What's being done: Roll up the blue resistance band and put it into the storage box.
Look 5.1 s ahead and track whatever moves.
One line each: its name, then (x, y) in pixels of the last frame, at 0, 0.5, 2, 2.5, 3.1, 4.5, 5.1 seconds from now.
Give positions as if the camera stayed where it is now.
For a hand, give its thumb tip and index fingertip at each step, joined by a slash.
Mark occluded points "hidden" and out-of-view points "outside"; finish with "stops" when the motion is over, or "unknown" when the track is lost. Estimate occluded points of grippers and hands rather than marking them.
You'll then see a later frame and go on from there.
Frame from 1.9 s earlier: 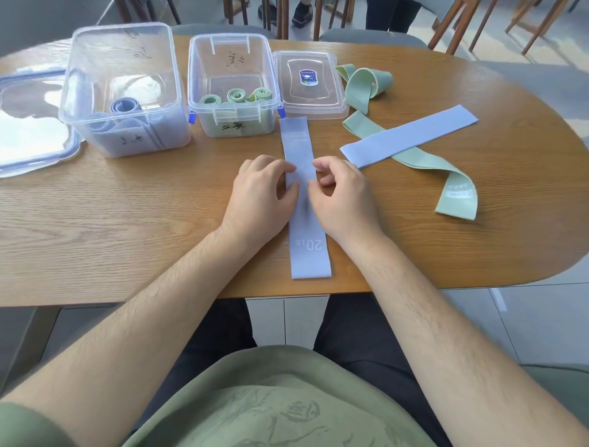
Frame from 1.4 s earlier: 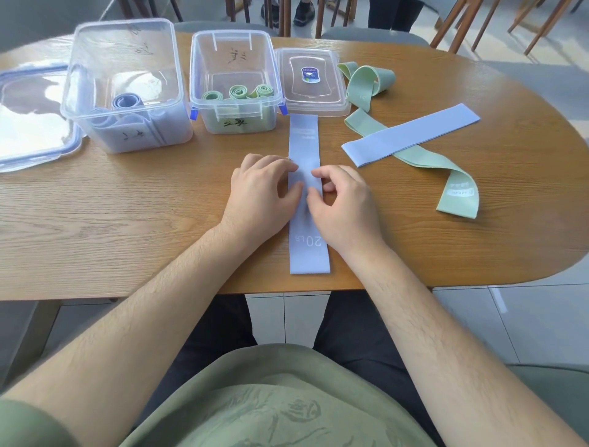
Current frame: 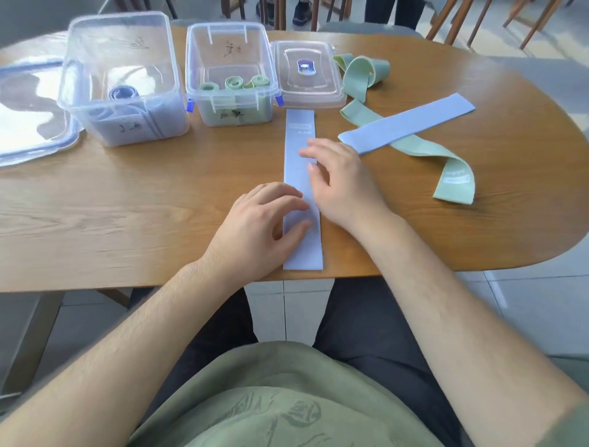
left hand: (302, 221)/(303, 209) (299, 178)/(302, 171) (309, 224)/(303, 212) (299, 246)/(289, 242) (300, 260)/(286, 254) (297, 257)/(293, 254) (292, 243)/(294, 243)
right hand: (318, 168)/(304, 158) (304, 129)/(294, 128) (315, 193)/(313, 191) (317, 232)/(312, 228) (309, 262)/(314, 262) (305, 249)/(308, 250) (313, 247)/(308, 253)

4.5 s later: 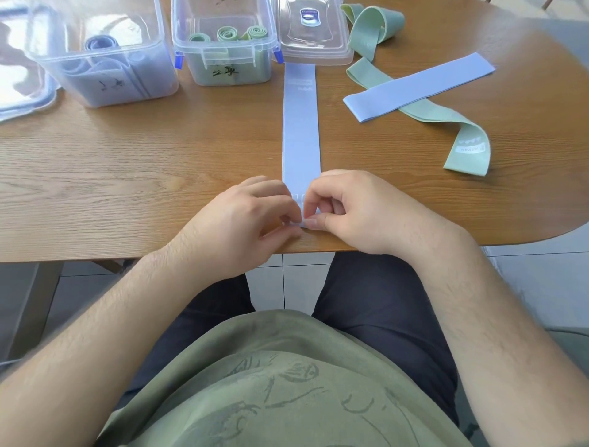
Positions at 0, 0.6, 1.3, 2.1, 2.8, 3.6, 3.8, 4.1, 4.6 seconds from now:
blue resistance band: (301, 146) (301, 145) (301, 142) (302, 140) (301, 137) stops
left hand: (297, 226)/(293, 224) (292, 212)/(294, 212) (288, 203)/(297, 211) (296, 200)/(294, 205) (292, 211)/(291, 203) (289, 207)/(301, 198) (293, 203)/(302, 193) (292, 194)/(298, 190) (292, 185)/(291, 185)
right hand: (306, 218)/(309, 219) (315, 216)/(309, 222) (309, 207)/(308, 209) (311, 210)/(314, 212) (316, 205)/(310, 203) (319, 202)/(311, 196) (318, 200)/(314, 193) (319, 191)/(312, 192) (316, 192)/(311, 187)

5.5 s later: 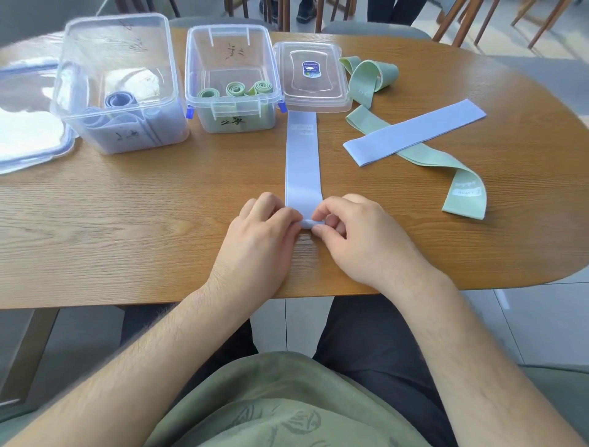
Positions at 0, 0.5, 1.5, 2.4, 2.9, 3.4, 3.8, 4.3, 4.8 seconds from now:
blue resistance band: (303, 175) (302, 173) (301, 176) (301, 178) (302, 173) (302, 169) (301, 165) (301, 161) (306, 169)
left hand: (295, 220)/(293, 220) (291, 215)/(290, 212) (287, 225)/(292, 214) (289, 220)/(293, 209) (290, 216)/(291, 205) (293, 206)/(291, 198) (296, 198)/(293, 190) (295, 193)/(293, 184) (296, 196)/(297, 187)
right hand: (316, 221)/(313, 219) (314, 222)/(314, 213) (317, 218)/(312, 212) (317, 215)/(312, 210) (316, 208)/(313, 208) (317, 196)/(312, 183) (317, 196)/(314, 188) (314, 188)/(312, 172) (315, 193)/(313, 187)

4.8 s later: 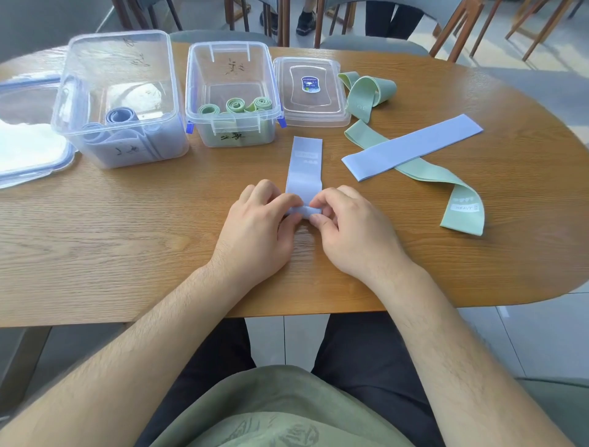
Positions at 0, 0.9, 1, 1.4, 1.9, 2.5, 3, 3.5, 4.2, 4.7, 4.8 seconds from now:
blue resistance band: (305, 184) (302, 184) (301, 184) (302, 180) (301, 177) (302, 183) (308, 187) (309, 183) (311, 172) (313, 165) (314, 164)
left hand: (295, 211)/(296, 203) (290, 216)/(293, 202) (290, 217)/(293, 202) (293, 208)/(292, 185) (289, 194)/(289, 189) (286, 205)/(293, 191) (286, 204)/(294, 189) (294, 202)/(294, 183) (301, 184)/(298, 169) (299, 181)/(304, 160) (302, 178)/(306, 157)
right hand: (315, 209)/(313, 202) (316, 211)/(316, 198) (316, 209)/(316, 197) (319, 194)/(312, 189) (312, 199)/(312, 186) (317, 191)/(315, 182) (316, 202)/(317, 197) (314, 201)/(322, 191) (320, 182)/(324, 173) (319, 172)/(327, 159) (320, 173)/(325, 159)

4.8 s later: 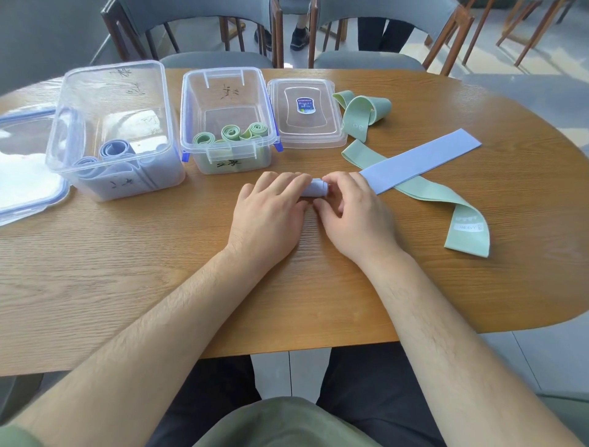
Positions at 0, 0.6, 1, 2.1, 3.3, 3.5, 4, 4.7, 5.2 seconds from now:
blue resistance band: (312, 188) (308, 188) (305, 200) (303, 201) (301, 194) (300, 194) (294, 189) (191, 153) (58, 59)
left hand: (300, 203)/(304, 181) (317, 195)/(304, 188) (310, 194)/(309, 208) (311, 200)/(302, 217) (311, 204)/(305, 191) (304, 201)/(300, 190) (302, 197)/(304, 190) (187, 174)/(181, 148) (61, 79)/(38, 59)
right hand: (319, 198)/(323, 182) (331, 173)/(321, 172) (290, 217)/(302, 176) (307, 204)/(307, 190) (306, 204)/(312, 183) (305, 206)/(311, 177) (292, 211)/(294, 169) (203, 166)/(182, 134) (61, 72)/(38, 33)

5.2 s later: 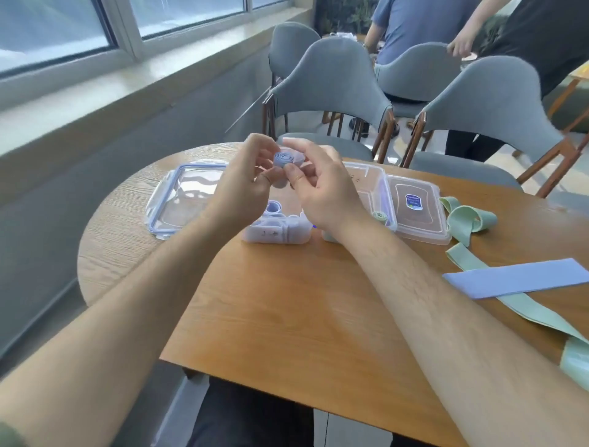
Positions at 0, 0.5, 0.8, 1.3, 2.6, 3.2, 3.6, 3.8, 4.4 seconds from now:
blue resistance band: (287, 158) (294, 183) (294, 197) (292, 210) stops
blue resistance band: (520, 278) (520, 278) (520, 278) (520, 278) (524, 282) (476, 266) (439, 271) (415, 280) (395, 314)
left hand: (279, 167)/(275, 155) (284, 185)/(285, 177) (280, 185)/(291, 185) (292, 205)/(285, 205) (483, 307)/(460, 277) (460, 283)/(461, 273) (398, 272)/(410, 251) (406, 258)/(412, 260) (420, 296)/(419, 291)
right hand: (288, 166)/(283, 143) (293, 191)/(285, 174) (293, 196)/(286, 189) (304, 196)/(291, 202) (488, 312)/(479, 287) (462, 285)/(451, 268) (425, 275)/(415, 264) (420, 270)/(411, 262) (424, 253)/(424, 265)

